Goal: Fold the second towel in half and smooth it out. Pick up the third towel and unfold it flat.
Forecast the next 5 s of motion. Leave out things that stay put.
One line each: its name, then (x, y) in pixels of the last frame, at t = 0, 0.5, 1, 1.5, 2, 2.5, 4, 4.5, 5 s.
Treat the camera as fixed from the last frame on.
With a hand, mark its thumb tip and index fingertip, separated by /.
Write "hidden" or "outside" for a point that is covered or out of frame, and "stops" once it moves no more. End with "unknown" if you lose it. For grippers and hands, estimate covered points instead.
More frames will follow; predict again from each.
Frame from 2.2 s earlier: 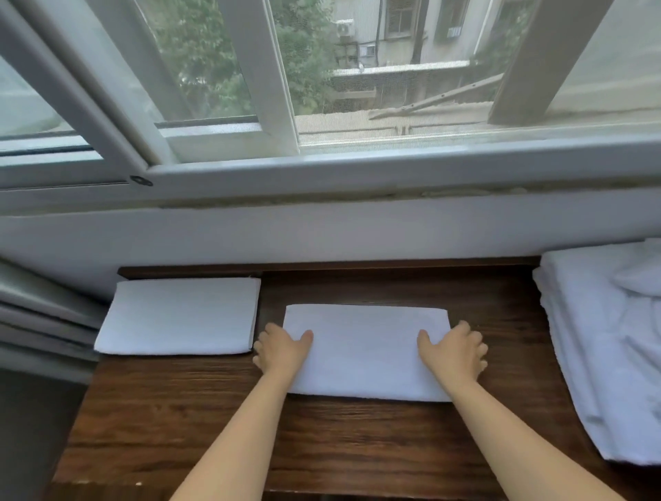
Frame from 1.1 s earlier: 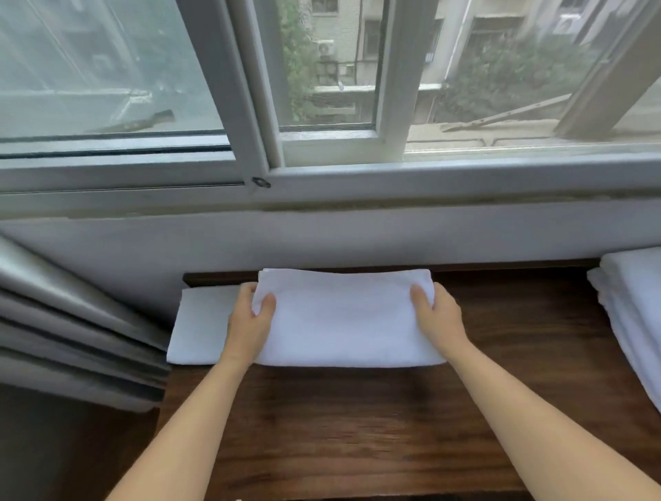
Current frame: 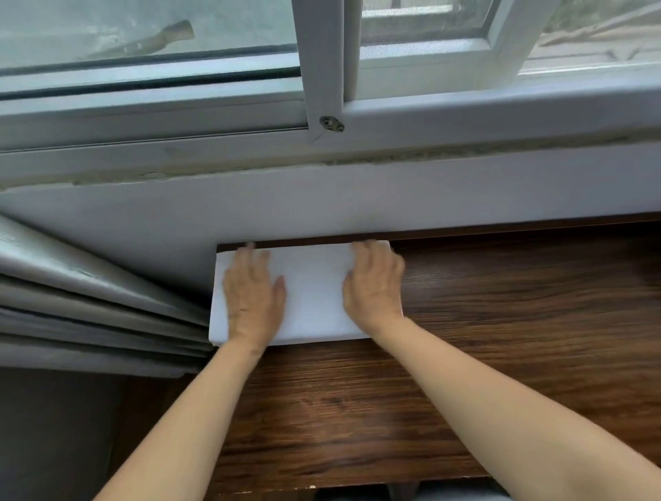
left hand: (279, 279)/(260, 253) (301, 291)/(254, 258) (539, 262)/(532, 270) outside outside outside outside outside outside
right hand: (353, 277)/(356, 247) (350, 293)/(357, 255) (545, 277)/(527, 260) outside outside outside outside outside outside

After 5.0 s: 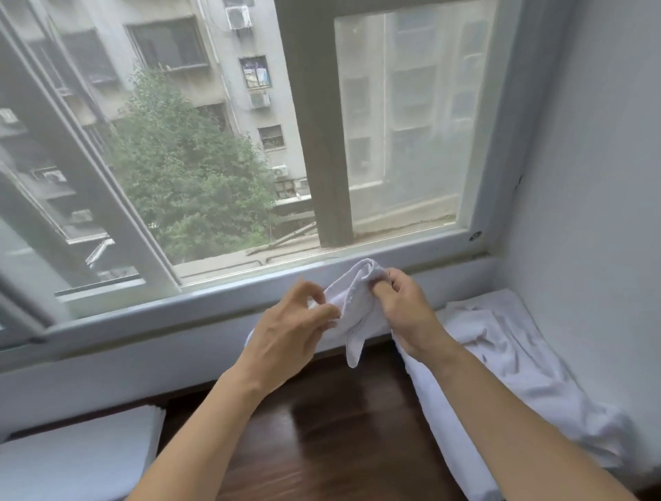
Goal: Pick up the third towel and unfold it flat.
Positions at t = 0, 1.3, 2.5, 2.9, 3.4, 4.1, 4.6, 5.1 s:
small white towel: (349, 308) (293, 393) (254, 405) (236, 403) (263, 364) (309, 380) (323, 385) (352, 388)
left hand: (327, 321)/(331, 320) (244, 337)/(237, 345) (210, 324)/(214, 339) (214, 319)/(210, 343) (238, 393)/(229, 399) (246, 450)/(264, 440) (301, 440)/(316, 432) (300, 437)/(306, 436)
right hand: (370, 279)/(364, 287) (256, 298)/(250, 322) (219, 318)/(215, 321) (214, 321)/(216, 324) (235, 281)/(223, 285) (275, 284)/(260, 292) (238, 309)/(262, 309) (340, 297)/(290, 299)

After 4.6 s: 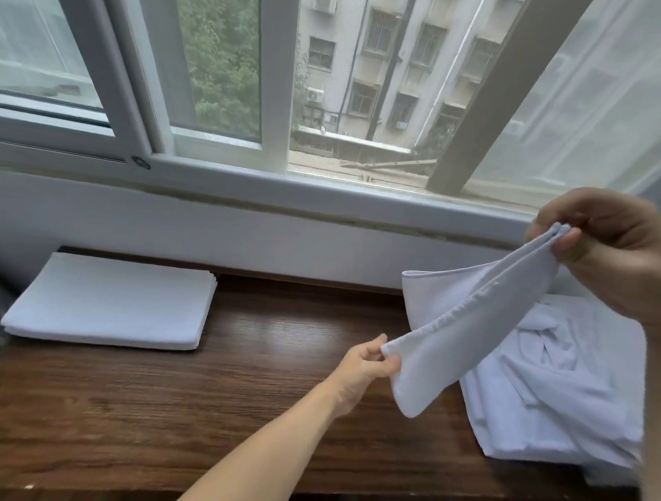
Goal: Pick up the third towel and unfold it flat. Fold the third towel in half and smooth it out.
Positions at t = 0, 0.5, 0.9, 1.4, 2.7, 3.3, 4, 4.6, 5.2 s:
small white towel: (470, 318) (492, 330) (452, 300) (385, 286) (324, 369) (321, 355) stops
left hand: (411, 356)/(411, 355) (414, 353)/(412, 354) (342, 274)/(339, 277) (296, 235)/(295, 228) (243, 386)/(242, 389) (262, 311)/(254, 320) (255, 362)/(247, 357) (236, 373)/(239, 374) (306, 372)/(303, 339)
right hand: (576, 212)/(549, 223) (562, 244)/(581, 225) (636, 220)/(605, 220) (501, 232)/(499, 235) (400, 390)/(398, 394) (382, 325)/(380, 330) (378, 349)/(383, 372) (388, 376)/(383, 382) (304, 362)/(309, 333)

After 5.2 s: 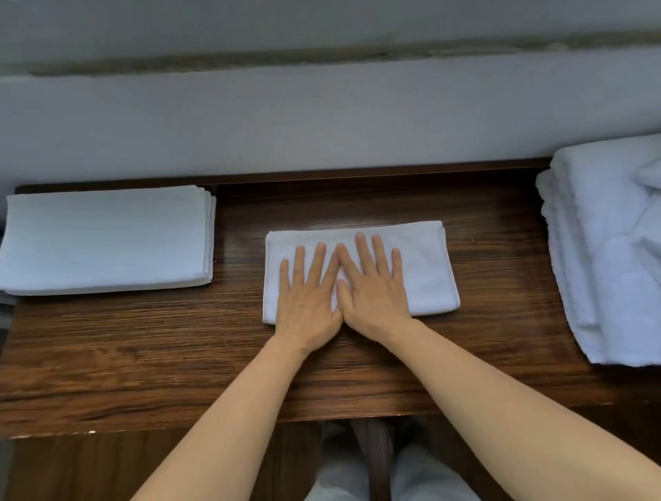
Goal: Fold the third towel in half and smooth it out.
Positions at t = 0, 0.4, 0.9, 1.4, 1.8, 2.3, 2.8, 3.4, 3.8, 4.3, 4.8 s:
left hand: (346, 292)/(336, 251) (325, 284)/(300, 241) (290, 304)/(263, 283) (286, 296)/(286, 284) (304, 282)/(302, 264) (300, 289)/(311, 285) (304, 280)/(317, 283) (291, 263)/(303, 262) (271, 266)/(269, 282) (340, 278)/(321, 242) (290, 268)/(251, 253)
right hand: (342, 281)/(342, 244) (394, 269)/(406, 232) (359, 285)/(358, 247) (359, 284)/(357, 247) (359, 284)/(357, 247) (358, 286)/(357, 248) (330, 275)/(328, 247) (332, 282)/(338, 238) (330, 281)/(332, 240) (378, 274)/(376, 237) (418, 262)/(439, 227)

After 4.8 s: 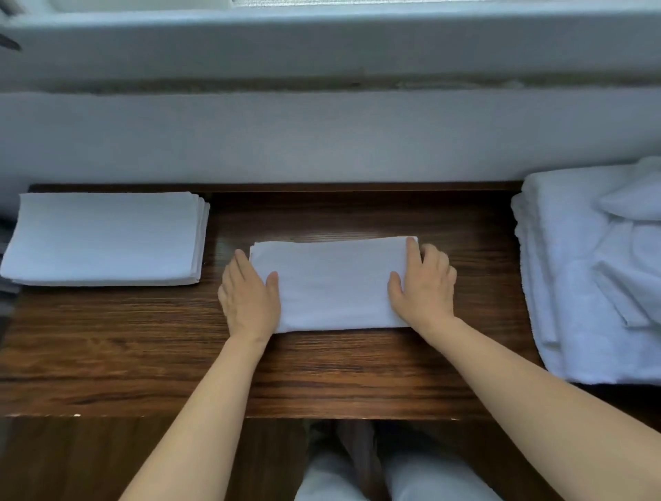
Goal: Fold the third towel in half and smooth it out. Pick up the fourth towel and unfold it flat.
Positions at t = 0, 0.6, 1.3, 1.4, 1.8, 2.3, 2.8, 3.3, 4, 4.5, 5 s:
small white towel: (337, 284) (335, 281) (175, 243) (135, 235) (119, 238) (129, 238) (138, 230) stops
left hand: (272, 273)/(237, 257) (274, 270)/(259, 275) (53, 221)/(61, 232) (10, 210)/(20, 222) (18, 219)/(19, 228) (14, 215)/(13, 223) (91, 226)/(86, 189) (71, 214)/(30, 189) unknown
right hand: (393, 274)/(414, 242) (395, 262)/(404, 264) (251, 206)/(248, 224) (208, 198)/(205, 216) (180, 212)/(166, 221) (186, 212)/(187, 222) (91, 227)/(103, 194) (144, 228)/(165, 191) (404, 276)/(407, 270) outside outside

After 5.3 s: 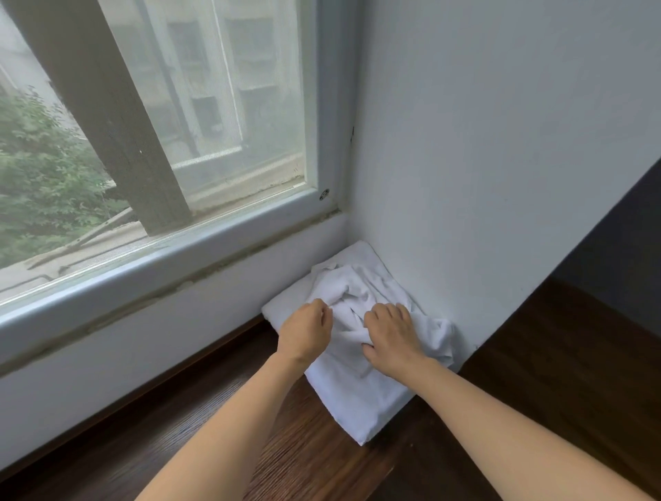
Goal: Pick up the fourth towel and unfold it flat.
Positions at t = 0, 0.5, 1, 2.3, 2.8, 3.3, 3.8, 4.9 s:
small white towel: (367, 312) (372, 291) (272, 255) outside outside outside outside outside
left hand: (326, 308)/(322, 317) (342, 292)/(352, 278) (135, 98)/(162, 116) unknown
right hand: (368, 345)/(371, 332) (368, 278)/(373, 270) (216, 91)/(228, 130) outside outside unknown

